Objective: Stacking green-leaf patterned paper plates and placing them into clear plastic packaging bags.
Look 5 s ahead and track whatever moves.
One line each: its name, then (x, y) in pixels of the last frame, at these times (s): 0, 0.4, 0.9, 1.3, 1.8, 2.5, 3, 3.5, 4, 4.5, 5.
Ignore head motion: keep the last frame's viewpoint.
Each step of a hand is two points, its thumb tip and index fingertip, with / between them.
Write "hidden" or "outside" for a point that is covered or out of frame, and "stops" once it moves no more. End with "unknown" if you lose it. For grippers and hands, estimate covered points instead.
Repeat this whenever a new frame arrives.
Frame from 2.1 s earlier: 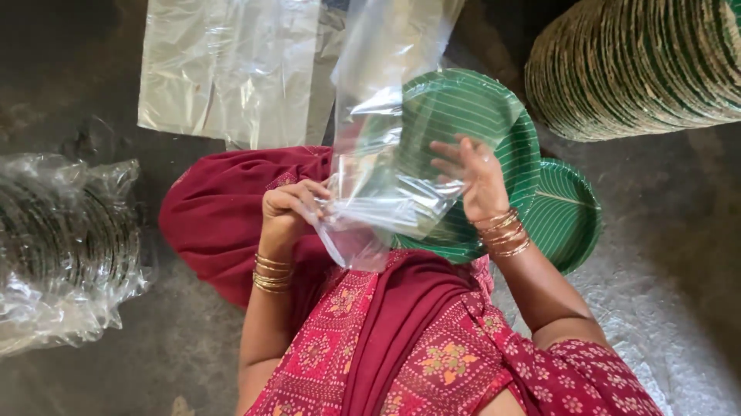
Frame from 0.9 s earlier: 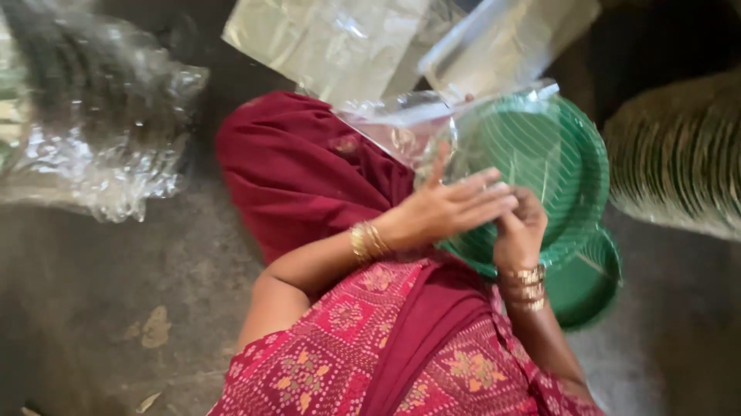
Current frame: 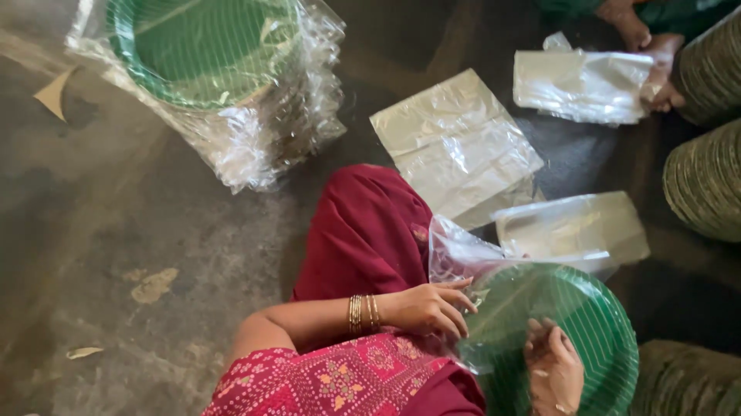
clear plastic bag: (492, 295) (496, 297) (485, 296) (484, 299) (476, 270) (476, 258) (496, 277) (508, 289) (496, 286) (500, 283) (496, 280)
left hand: (441, 341)/(456, 340) (445, 344)/(447, 346) (435, 307)/(435, 311) (428, 315)/(426, 317) (423, 261)/(426, 261) (433, 298)/(449, 272) (480, 328)/(506, 329) (460, 320)/(487, 320) (468, 342)/(485, 311) (498, 329)/(508, 290) (496, 329)/(506, 295)
right hand: (558, 332)/(550, 324) (557, 333)/(549, 326) (554, 334)/(539, 325) (542, 321)/(533, 318) (534, 328)/(531, 319) (518, 330)/(512, 323) (528, 346)/(516, 311) (548, 334)/(543, 326) (497, 336)/(498, 336) (505, 334)/(498, 334) (511, 332)/(502, 328)

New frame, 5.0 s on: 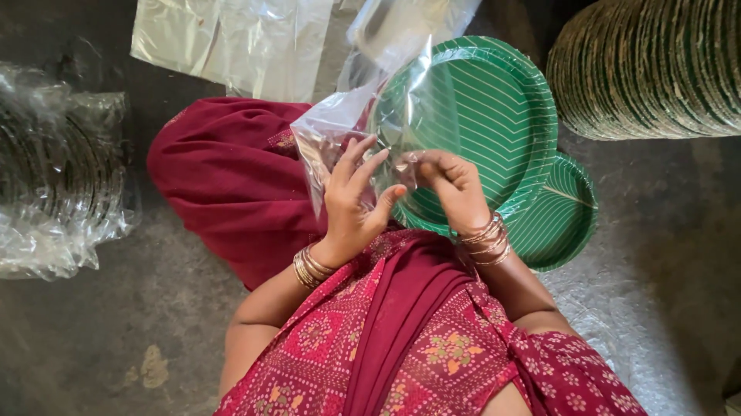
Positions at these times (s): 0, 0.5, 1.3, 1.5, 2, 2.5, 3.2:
clear plastic bag: (373, 136) (378, 126) (366, 142) (374, 132) (403, 24) (465, 11) (418, 41)
stack of green leaf-patterned plates: (464, 135) (464, 135) (464, 135) (464, 135) (464, 135) (464, 135) (419, 117)
left hand: (402, 188)/(384, 150) (403, 186)/(399, 173) (381, 173)/(386, 153) (386, 178)/(390, 163) (332, 37)/(329, 15) (389, 28)/outside (308, 106)/(328, 85)
right hand: (426, 166)/(416, 170) (416, 180)/(412, 198) (430, 168)/(460, 155) (415, 168)/(418, 157) (520, 77)/(490, 35) (575, 54)/(551, 15) (496, 106)/(531, 70)

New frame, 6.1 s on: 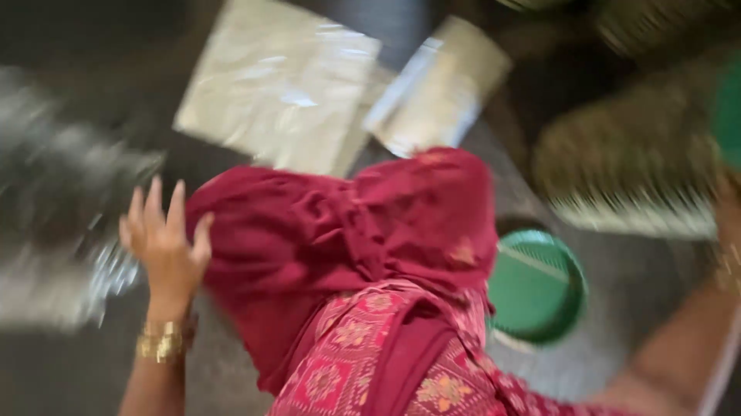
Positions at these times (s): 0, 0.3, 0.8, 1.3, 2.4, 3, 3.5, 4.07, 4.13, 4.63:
small bunch of green leaf-patterned plates: (533, 285) (533, 285) (533, 285) (533, 285) (533, 285) (533, 285) (533, 285) (559, 259) (573, 250) hidden
bunch of green leaf-patterned plates: hidden outside (537, 103) (340, 178) (332, 191) (379, 140) (348, 127) (401, 174) (399, 175) (396, 179)
left hand: (207, 217)/(178, 188) (280, 228)/(266, 193) (414, 235)/(393, 173) (361, 256)/(348, 183) (331, 270)/(332, 208) (326, 230)/(295, 196) (295, 191)/(258, 159) (337, 189)/(321, 158) (337, 194)/(319, 155) (324, 202)/(319, 173)

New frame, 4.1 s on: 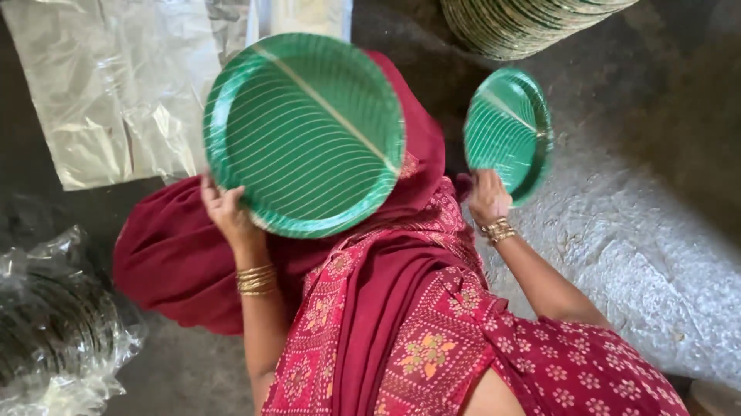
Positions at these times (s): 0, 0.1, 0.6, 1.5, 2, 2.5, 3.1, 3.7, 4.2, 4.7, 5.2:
small bunch of green leaf-patterned plates: (508, 136) (515, 123) hidden hidden hidden hidden hidden hidden hidden hidden hidden
bunch of green leaf-patterned plates: (304, 135) (301, 138) (292, 151) (298, 161) (299, 162) (296, 163) (357, 131) (365, 141) (365, 144) (370, 139) (363, 141)
bunch of green leaf-patterned plates: hidden hidden hidden outside outside outside (473, 9) hidden hidden hidden hidden
left hand: (243, 188)/(211, 163) (244, 194)/(204, 163) (231, 213)/(212, 183) (246, 207)/(233, 191) (248, 207)/(236, 193) (242, 209)/(230, 194) (303, 167)/(278, 139) (270, 162)/(290, 138) (179, 145)/(136, 163) (176, 136)/(157, 147) (97, 158)/(61, 162)
right hand: (478, 182)/(479, 174) (480, 168)/(482, 169) (357, 225)/(346, 220) outside outside outside (455, 123)/(438, 111) (369, 237)/(332, 211) (376, 250)/(338, 214) (380, 230)/(342, 215) (374, 231)/(343, 220)

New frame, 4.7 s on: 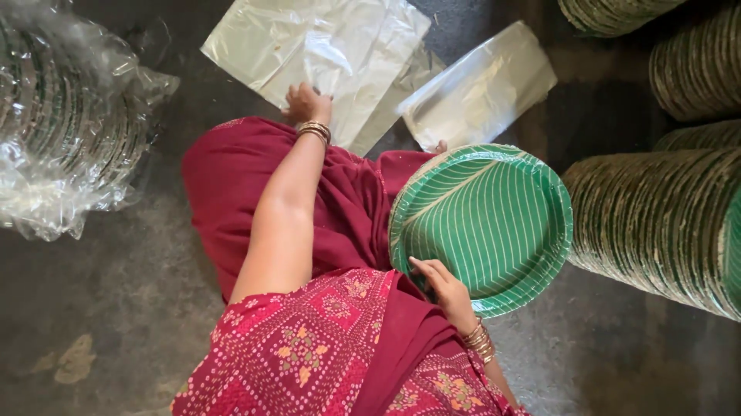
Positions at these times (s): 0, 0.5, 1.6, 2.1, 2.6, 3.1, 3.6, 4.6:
clear plastic bag: (353, 64) (353, 64) (353, 64) (346, 63) (350, 67) (349, 67) (375, 73) (363, 97)
left hand: (331, 93)/(312, 86) (283, 56)/(263, 35) (362, 88)/(350, 82) (366, 108)/(356, 109) (372, 110)/(361, 112) (364, 95)/(356, 96) (391, 105)/(379, 91) (229, 70)/(221, 70)
right hand: (421, 293)/(411, 257) (417, 289)/(408, 260) (413, 287)/(407, 262) (418, 284)/(409, 261) (418, 283)/(409, 260) (418, 285)/(411, 260) (421, 141)/(444, 104) (494, 107)/(501, 76)

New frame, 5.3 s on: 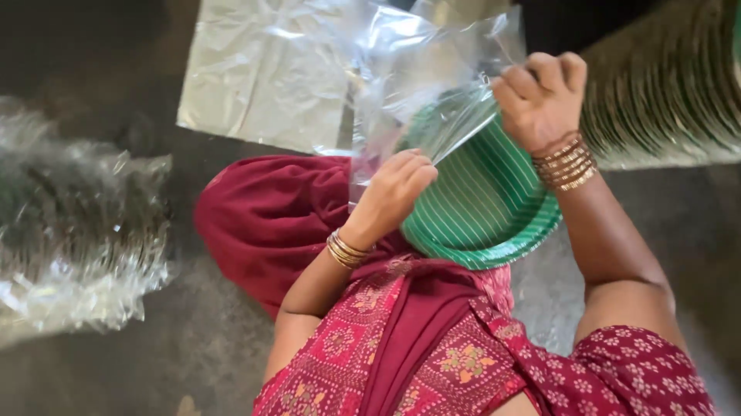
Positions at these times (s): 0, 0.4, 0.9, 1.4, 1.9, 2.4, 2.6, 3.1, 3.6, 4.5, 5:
clear plastic bag: (423, 92) (460, 109) (457, 125) (447, 117) (441, 113) (457, 119) (451, 126) (437, 138) (433, 125) (430, 54) (437, 52)
left hand: (424, 184)/(431, 175) (455, 216)/(462, 207) (446, 215)/(455, 192) (441, 216)/(448, 187) (445, 206)/(443, 179) (455, 195)/(446, 157) (457, 197)/(455, 180) (377, 125)/(377, 122) (421, 155)/(424, 145) (325, 81)/(330, 40) (369, 83)/(385, 50)
right hand: (506, 92)/(500, 91) (513, 194)/(503, 192) (479, 172)/(470, 174) (481, 156)/(471, 157) (483, 162)/(478, 164) (460, 180)/(472, 183) (454, 189)/(461, 195) (513, 164)/(532, 165) (543, 131)/(546, 144) (530, 84)/(480, 55) (551, 76)/(518, 55)

